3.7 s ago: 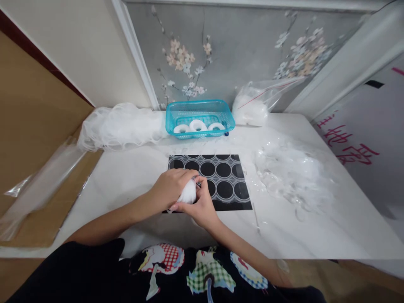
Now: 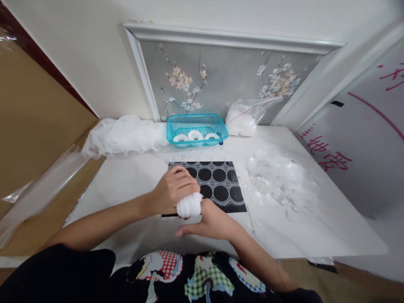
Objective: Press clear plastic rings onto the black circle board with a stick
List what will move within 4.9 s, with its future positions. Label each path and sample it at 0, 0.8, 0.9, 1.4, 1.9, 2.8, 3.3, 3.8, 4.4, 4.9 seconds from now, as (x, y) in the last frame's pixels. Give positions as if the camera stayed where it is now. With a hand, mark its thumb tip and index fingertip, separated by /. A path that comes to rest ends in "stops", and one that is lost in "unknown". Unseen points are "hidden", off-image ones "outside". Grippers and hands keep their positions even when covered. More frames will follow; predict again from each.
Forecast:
stack of white rings: (189, 205) (202, 178) (203, 176) (197, 182) (209, 181) (222, 219) (207, 197) (204, 193) (203, 191) (198, 192)
left hand: (196, 197)/(199, 194) (189, 189)/(192, 173) (194, 194)/(197, 180) (193, 179)/(192, 186) (183, 171)/(182, 172) (182, 175)/(181, 178) (180, 172)/(180, 172) (194, 180)/(193, 185) (186, 182)/(187, 186) (187, 193)/(186, 190)
right hand: (175, 235)/(183, 225) (208, 169)/(186, 172) (230, 165)/(187, 169) (220, 170)/(180, 175) (239, 179)/(201, 169) (214, 198)/(182, 195) (242, 191)/(191, 186) (230, 194)/(188, 182) (215, 197)/(189, 183) (204, 209)/(174, 190)

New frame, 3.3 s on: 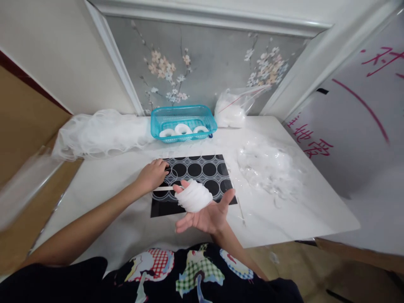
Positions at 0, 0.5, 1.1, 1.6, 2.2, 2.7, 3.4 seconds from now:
stack of white rings: (194, 196) (191, 193) (189, 191) (184, 193) (177, 196) (164, 191) (163, 191)
left hand: (167, 170)/(168, 171) (179, 180)/(179, 185) (171, 183)/(172, 188) (172, 195)/(172, 191) (164, 207)/(177, 207) (164, 199)/(162, 201) (155, 196)/(161, 195)
right hand: (230, 187)/(177, 186) (218, 192)/(174, 182) (201, 197)/(175, 183) (189, 212)/(159, 192) (170, 178)/(166, 206) (179, 196)/(165, 200) (178, 179)/(179, 170)

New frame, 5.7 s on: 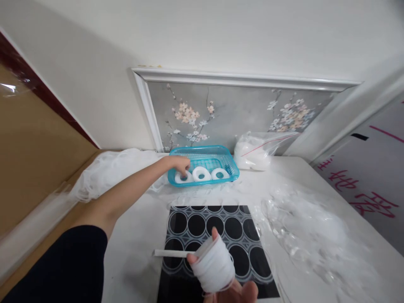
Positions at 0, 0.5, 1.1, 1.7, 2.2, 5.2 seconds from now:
stack of white rings: (213, 264) (204, 183) (174, 178) (173, 182) (184, 179) (184, 179)
left hand: (183, 176)/(183, 174) (177, 172)/(181, 165) (114, 256)/(127, 241) (109, 270)/(123, 253) (174, 255)/(174, 253) unknown
right hand: (220, 296)/(206, 234) (193, 212)/(188, 196) (175, 184)/(178, 182) (172, 178)/(178, 176) (218, 237)/(223, 221) unknown

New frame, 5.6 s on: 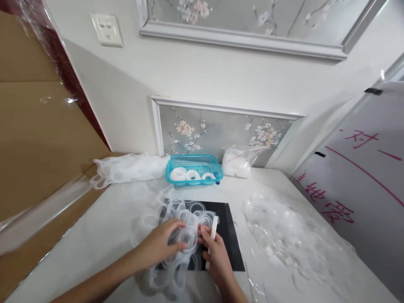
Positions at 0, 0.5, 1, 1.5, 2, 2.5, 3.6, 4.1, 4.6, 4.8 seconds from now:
white stick: (212, 239) (214, 237) (212, 238) (212, 241) (222, 268) (222, 254) (294, 297) (218, 253) (214, 215) (217, 206)
clear plastic ring sheet: (180, 240) (181, 237) (182, 235) (183, 225) (188, 227) (188, 229) (234, 236) (211, 228) (180, 223) (175, 202)
clear plastic ring sheet: (163, 248) (162, 240) (162, 240) (161, 225) (169, 224) (167, 228) (108, 170) (122, 182) stops
left hand: (186, 247)/(188, 227) (191, 195)/(194, 190) (193, 184)/(195, 179) (189, 284)/(192, 265) (172, 253)/(181, 254) (181, 257)/(179, 265) (82, 116)/(91, 119) (201, 246)/(206, 233) (172, 206)/(171, 213) (160, 168)/(161, 176)
right hand: (202, 226)/(199, 226) (200, 228)/(200, 228) (200, 228)/(199, 227) (214, 223)/(204, 221) (208, 254)/(205, 250) (202, 250)/(201, 257) (292, 266)/(295, 271) (206, 252)/(204, 255) (201, 221)/(204, 216) (209, 205)/(210, 210)

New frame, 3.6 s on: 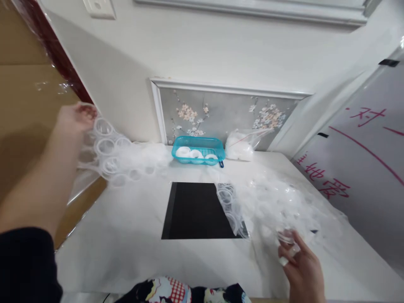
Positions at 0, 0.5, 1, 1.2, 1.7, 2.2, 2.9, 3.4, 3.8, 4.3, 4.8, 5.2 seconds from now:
white stick: (289, 252) (226, 222) (219, 193) (221, 186) (294, 115) (242, 183) (243, 161) (226, 184) (206, 211) (201, 215) (199, 206) (204, 208)
clear plastic ring sheet: (237, 210) (217, 202) (188, 199) (183, 181) (207, 134) (204, 207) (203, 190) (195, 186) (204, 195) stops
clear plastic ring sheet: (112, 156) (128, 168) stops
left hand: (81, 98)/(90, 101) (209, 216)/(213, 206) (183, 182)/(182, 189) (169, 147)/(169, 155) (162, 99)/(164, 110) (170, 191)/(175, 191) (178, 157)/(180, 157) (175, 201)/(180, 196) (174, 236)/(177, 234) (177, 242)/(180, 226) (178, 245)/(181, 228) (178, 251)/(180, 230)
right hand: (289, 230)/(291, 234) (215, 220)/(213, 223) (207, 197)/(209, 194) (214, 184)/(215, 188) (267, 122)/(266, 121) (232, 190)/(232, 190) (233, 162)/(235, 164) (225, 177)/(220, 169) (188, 200)/(191, 208) (184, 208)/(182, 208) (180, 212)/(181, 215) (194, 193)/(189, 193)

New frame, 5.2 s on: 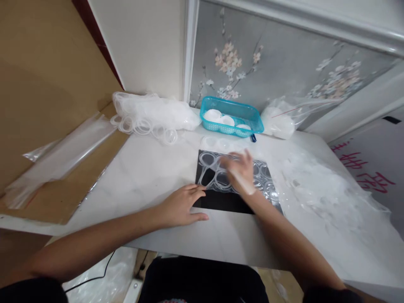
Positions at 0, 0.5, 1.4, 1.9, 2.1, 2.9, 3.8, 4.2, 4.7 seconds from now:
white stick: (241, 179) (230, 157) (241, 160) (247, 162) (248, 162) (266, 166) (276, 167) (269, 168) (337, 154)
left hand: (208, 218)/(207, 197) (208, 183)/(207, 172) (205, 184)/(206, 172) (217, 190)/(220, 173) (215, 189)/(220, 172) (224, 185)/(231, 169) (233, 186)/(240, 172) (247, 187)/(253, 172) (246, 188)/(252, 173)
right hand: (229, 161)/(221, 160) (210, 160)/(206, 165) (236, 144)/(228, 142) (227, 163)/(222, 166) (228, 162)/(223, 164) (246, 165)/(240, 167) (269, 158)/(260, 159) (259, 165)/(252, 167) (294, 155)/(283, 153)

